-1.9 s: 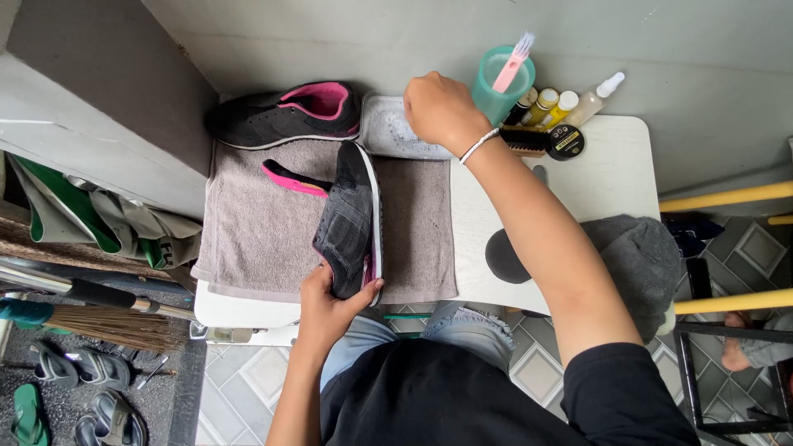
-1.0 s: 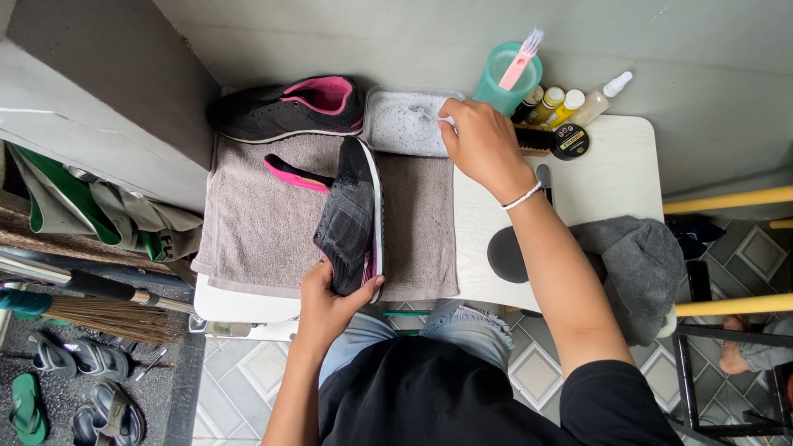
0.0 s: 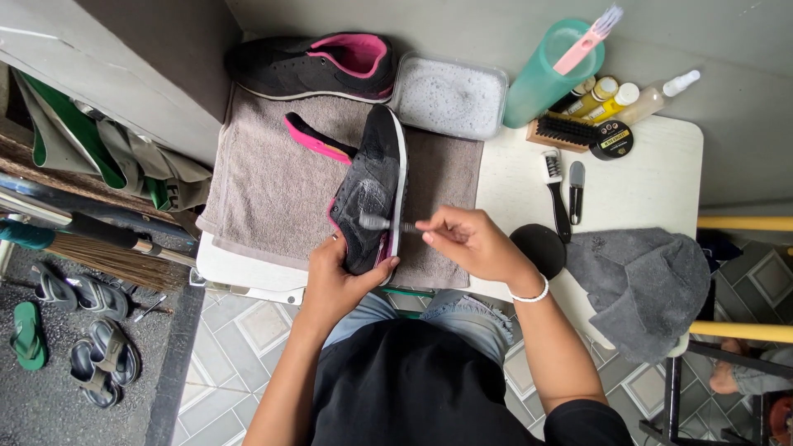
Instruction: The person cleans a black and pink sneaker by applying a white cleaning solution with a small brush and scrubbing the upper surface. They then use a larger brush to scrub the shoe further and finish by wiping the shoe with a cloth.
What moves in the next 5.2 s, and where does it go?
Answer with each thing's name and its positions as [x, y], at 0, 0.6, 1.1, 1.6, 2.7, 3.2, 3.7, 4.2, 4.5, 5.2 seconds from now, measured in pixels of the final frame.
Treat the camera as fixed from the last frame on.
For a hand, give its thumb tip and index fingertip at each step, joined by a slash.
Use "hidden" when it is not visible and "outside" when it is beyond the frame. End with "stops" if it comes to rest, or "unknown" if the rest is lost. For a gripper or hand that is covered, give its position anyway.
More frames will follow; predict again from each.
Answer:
black and pink sneaker: [372, 190] [369, 190] [376, 189] [379, 192] [384, 198] stops
clear toothbrush: [409, 227] [423, 220] [420, 227] [414, 243] [414, 223] [408, 233] [410, 259] [425, 277] [411, 258] [412, 239]
left hand: [394, 261]/[362, 262] [393, 260]/[362, 261] [399, 264]/[366, 264] [403, 275]/[364, 264] stops
right hand: [428, 235]/[423, 243] [440, 235]/[435, 236] [433, 250]/[429, 249] [427, 266]/[423, 263] [426, 241]/[423, 239] [423, 252]/[419, 254] [421, 276]/[417, 282] [442, 295]/[437, 306] [424, 273]/[421, 284] [426, 255]/[426, 264]

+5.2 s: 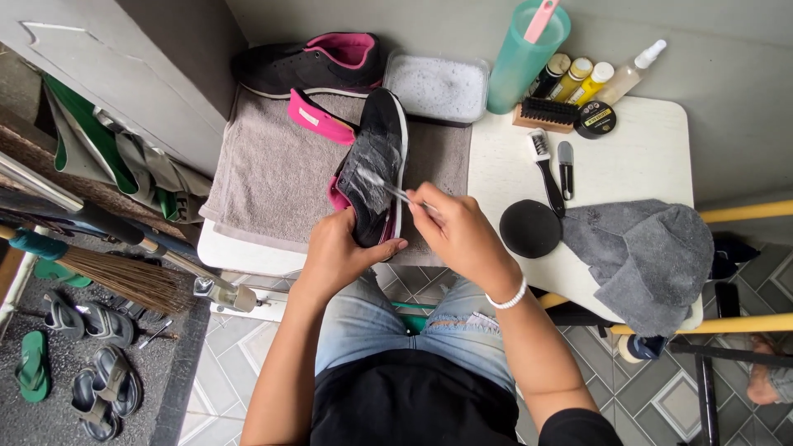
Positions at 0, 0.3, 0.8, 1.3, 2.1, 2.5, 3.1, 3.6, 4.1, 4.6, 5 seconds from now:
clear toothbrush: [399, 193] [417, 198] [413, 189] [407, 168] [421, 159] [423, 170] [421, 176] [408, 167] [402, 156] [396, 173] [398, 175]
right hand: [413, 208]/[414, 218] [438, 215]/[437, 221] [431, 205]/[432, 210] [421, 179]/[420, 185] [439, 170]/[440, 179] [436, 174]/[438, 180] [440, 190]/[439, 194] [425, 180]/[422, 184] [418, 164]/[416, 170] [413, 182]/[410, 186] [413, 180]/[406, 184]

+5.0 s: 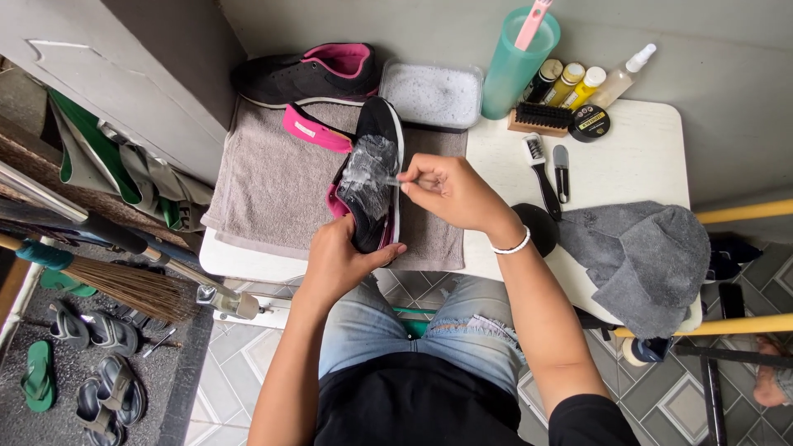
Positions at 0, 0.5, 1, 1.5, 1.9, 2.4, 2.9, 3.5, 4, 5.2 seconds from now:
clear toothbrush: [394, 181] [395, 190] [401, 209] [400, 222] [412, 204] [409, 180] [404, 175] [389, 200] [403, 175] [457, 102]
right hand: [408, 185]/[402, 189] [415, 197]/[411, 202] [418, 219]/[415, 216] [417, 232]/[414, 230] [425, 218]/[423, 216] [421, 194]/[420, 198] [420, 189]/[417, 194] [408, 207]/[407, 211] [420, 188]/[419, 190] [462, 102]/[459, 103]

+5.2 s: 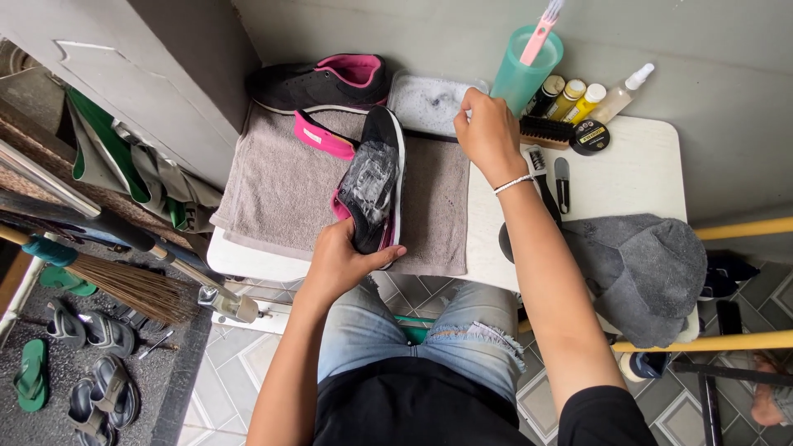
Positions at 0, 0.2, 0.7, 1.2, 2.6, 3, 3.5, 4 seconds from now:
clear toothbrush: [463, 113] [469, 111] [401, 185] [418, 178] [391, 184] [395, 177] [387, 195] [387, 190]
right hand: [467, 114]/[465, 114] [468, 113]/[467, 108] [417, 192]/[414, 193] [432, 188]/[428, 188] [405, 189]/[403, 191] [413, 182]/[410, 185] [403, 198]/[400, 201] [403, 194]/[400, 195]

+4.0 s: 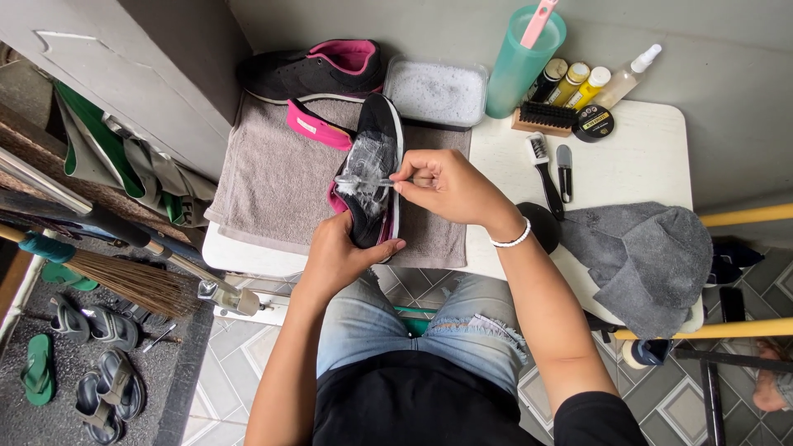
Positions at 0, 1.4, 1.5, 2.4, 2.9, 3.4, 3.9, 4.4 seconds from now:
clear toothbrush: [384, 182] [401, 205] [405, 193] [402, 209] [413, 201] [400, 189] [408, 196] [413, 193]
right hand: [400, 186]/[397, 187] [414, 213]/[410, 211] [422, 204]/[419, 204] [417, 218]/[414, 219] [426, 214]/[424, 209] [414, 201]/[414, 201] [423, 207]/[420, 208] [428, 205]/[427, 204]

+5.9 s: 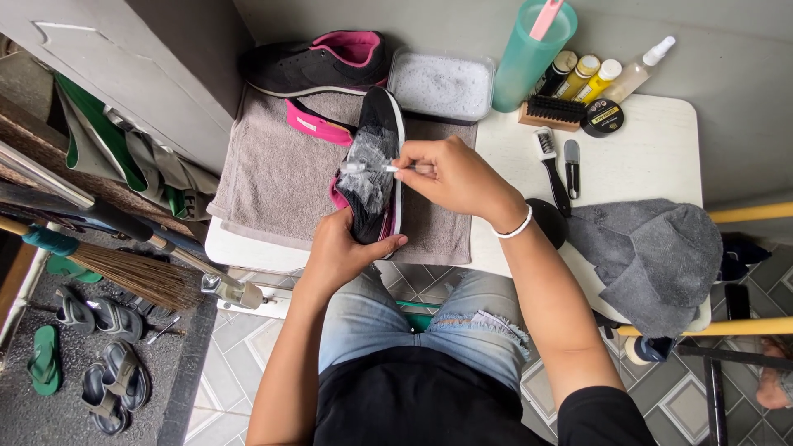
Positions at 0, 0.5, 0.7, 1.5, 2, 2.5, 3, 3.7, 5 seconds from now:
clear toothbrush: [389, 168] [466, 95] [463, 101] [476, 112] [406, 174] [410, 162] [408, 172] [418, 170] [416, 191]
right hand: [406, 173]/[405, 179] [473, 101]/[477, 101] [474, 104]/[472, 112] [477, 117]/[472, 110] [426, 179]/[421, 182] [420, 169]/[417, 173] [426, 176]/[424, 181] [437, 179]/[432, 180] [428, 211]/[427, 211]

